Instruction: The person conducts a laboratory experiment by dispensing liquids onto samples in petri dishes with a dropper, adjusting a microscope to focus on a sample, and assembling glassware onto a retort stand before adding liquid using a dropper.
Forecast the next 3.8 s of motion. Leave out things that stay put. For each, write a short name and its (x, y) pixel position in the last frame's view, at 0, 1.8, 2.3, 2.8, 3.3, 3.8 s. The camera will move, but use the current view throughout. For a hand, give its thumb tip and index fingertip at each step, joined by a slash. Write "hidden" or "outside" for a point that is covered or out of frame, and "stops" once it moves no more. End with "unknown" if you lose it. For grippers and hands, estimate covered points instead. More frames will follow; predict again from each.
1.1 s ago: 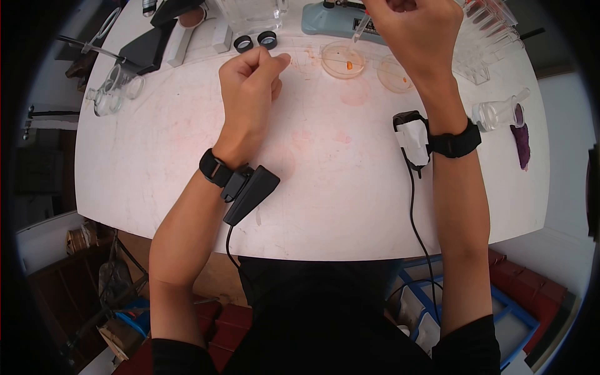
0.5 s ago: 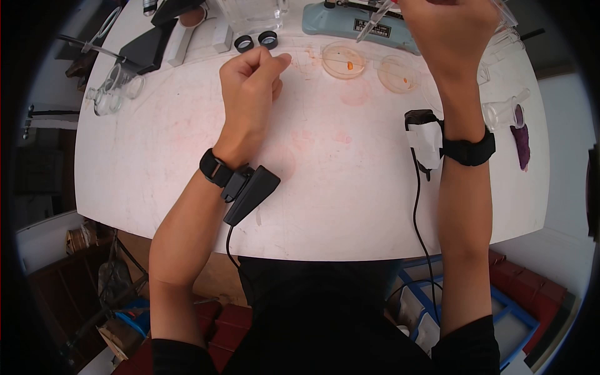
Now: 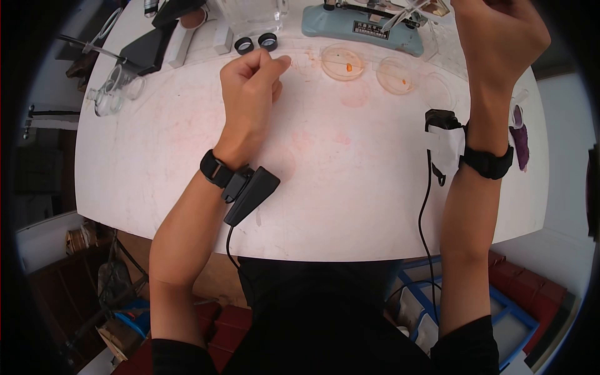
glass dropper with red bulb: (409, 11) (358, 28) (359, 29) (362, 26) (361, 27) (414, 23)

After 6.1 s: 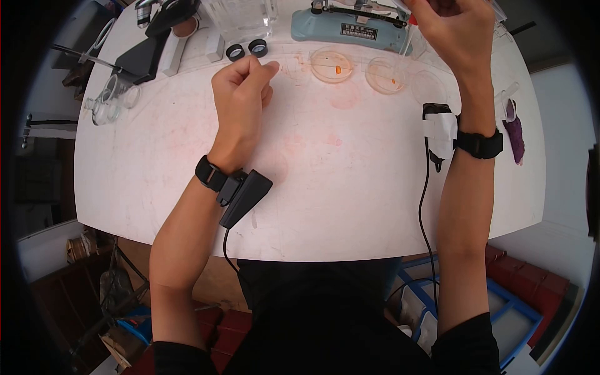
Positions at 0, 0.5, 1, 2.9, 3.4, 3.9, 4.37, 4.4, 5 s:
glass dropper with red bulb: (410, 31) (412, 30) (412, 30) (356, 27) (355, 25) (356, 26) (352, 20) (352, 20) (341, 4)

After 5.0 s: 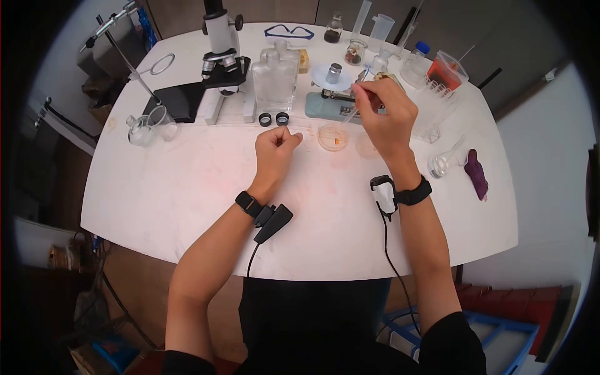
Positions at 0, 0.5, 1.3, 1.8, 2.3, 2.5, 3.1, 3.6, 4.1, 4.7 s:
glass dropper with red bulb: (352, 113) (502, 146) (462, 155) (450, 156) (446, 152) (461, 150) stops
white and black microscope: (225, 67) (225, 67) (225, 67) (225, 67) (225, 67) (225, 67) (225, 67) (239, 56) (223, 59) (215, 95)
left hand: (300, 137)/(283, 152) (299, 136)/(284, 152) (299, 144)/(284, 156) (299, 148)/(283, 158) (299, 145)/(285, 157) (277, 134)/(276, 140) (226, 38)/(208, 36) (244, 25)/(235, 24) (223, 23)/(213, 18) (211, 41)/(204, 40)
right hand: (357, 89)/(361, 89) (523, 132)/(521, 134) (471, 137)/(471, 136) (456, 133)/(459, 131) (455, 131)/(453, 127) (465, 124)/(468, 115) (440, 130)/(436, 121) (434, 133)/(432, 127) (430, 132)/(428, 129) (428, 133)/(426, 128)

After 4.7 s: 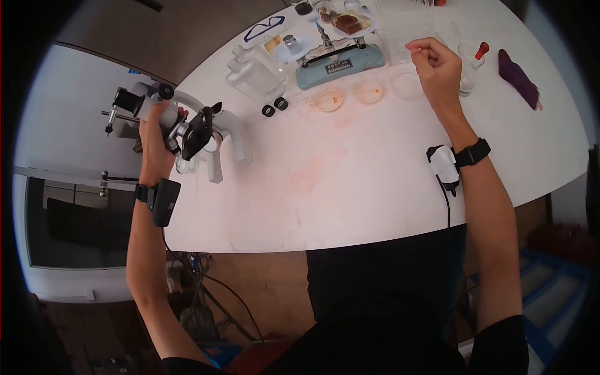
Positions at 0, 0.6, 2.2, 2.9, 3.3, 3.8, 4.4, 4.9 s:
white and black microscope: (190, 129) (290, 149) (352, 136) (341, 139) (343, 140) (333, 145) stops
left hand: (166, 102)/(168, 99) (270, 96)/(270, 99) (320, 141)/(283, 74) (316, 105)/(303, 76) (311, 96)/(304, 91) (306, 108)/(286, 84) stops
right hand: (413, 54)/(408, 49) (413, 56)/(407, 52) (381, 89)/(373, 52) unknown

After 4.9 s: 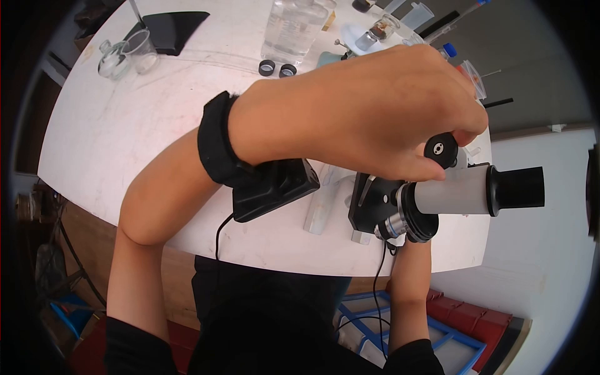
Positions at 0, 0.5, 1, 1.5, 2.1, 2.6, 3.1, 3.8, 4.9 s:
white and black microscope: (403, 202) (388, 195) (381, 197) (377, 198) (385, 203) (396, 202) (400, 197) (389, 191) (390, 198)
petri dish with orange sample: hidden hidden (430, 211) (409, 236) (426, 222) (434, 211) (431, 204) (424, 226) (391, 231)
left hand: (432, 165)/(444, 136) (421, 159)/(429, 126) (415, 157)/(420, 124) (412, 161)/(417, 125) (420, 168)/(425, 129) (432, 170)/(436, 130) (424, 162)/(443, 128) (413, 154)/(429, 122) (429, 166)/(440, 129)

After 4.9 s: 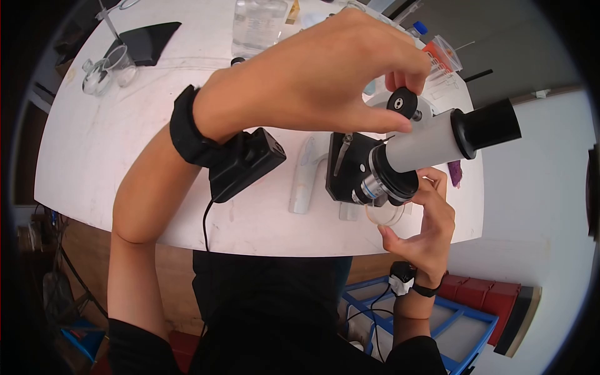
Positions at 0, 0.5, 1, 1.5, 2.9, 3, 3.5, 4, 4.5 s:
petri dish with orange sample: (385, 207) (382, 204) (379, 202) (375, 196) (370, 178) stops
left hand: (409, 126)/(413, 90) (404, 127)/(402, 89) (398, 121)/(394, 84) (411, 109)/(420, 85) (412, 112)/(421, 72) (407, 108)/(411, 74) (395, 115)/(432, 60) (395, 115)/(427, 67) (394, 120)/(415, 73)
right hand: (384, 228)/(398, 203) (379, 222)/(406, 179) (374, 220)/(409, 182) (370, 219)/(407, 181) (361, 206)/(407, 149) (366, 207)/(410, 156) (392, 195)/(424, 172) (394, 196)/(422, 171) (395, 195)/(428, 159)

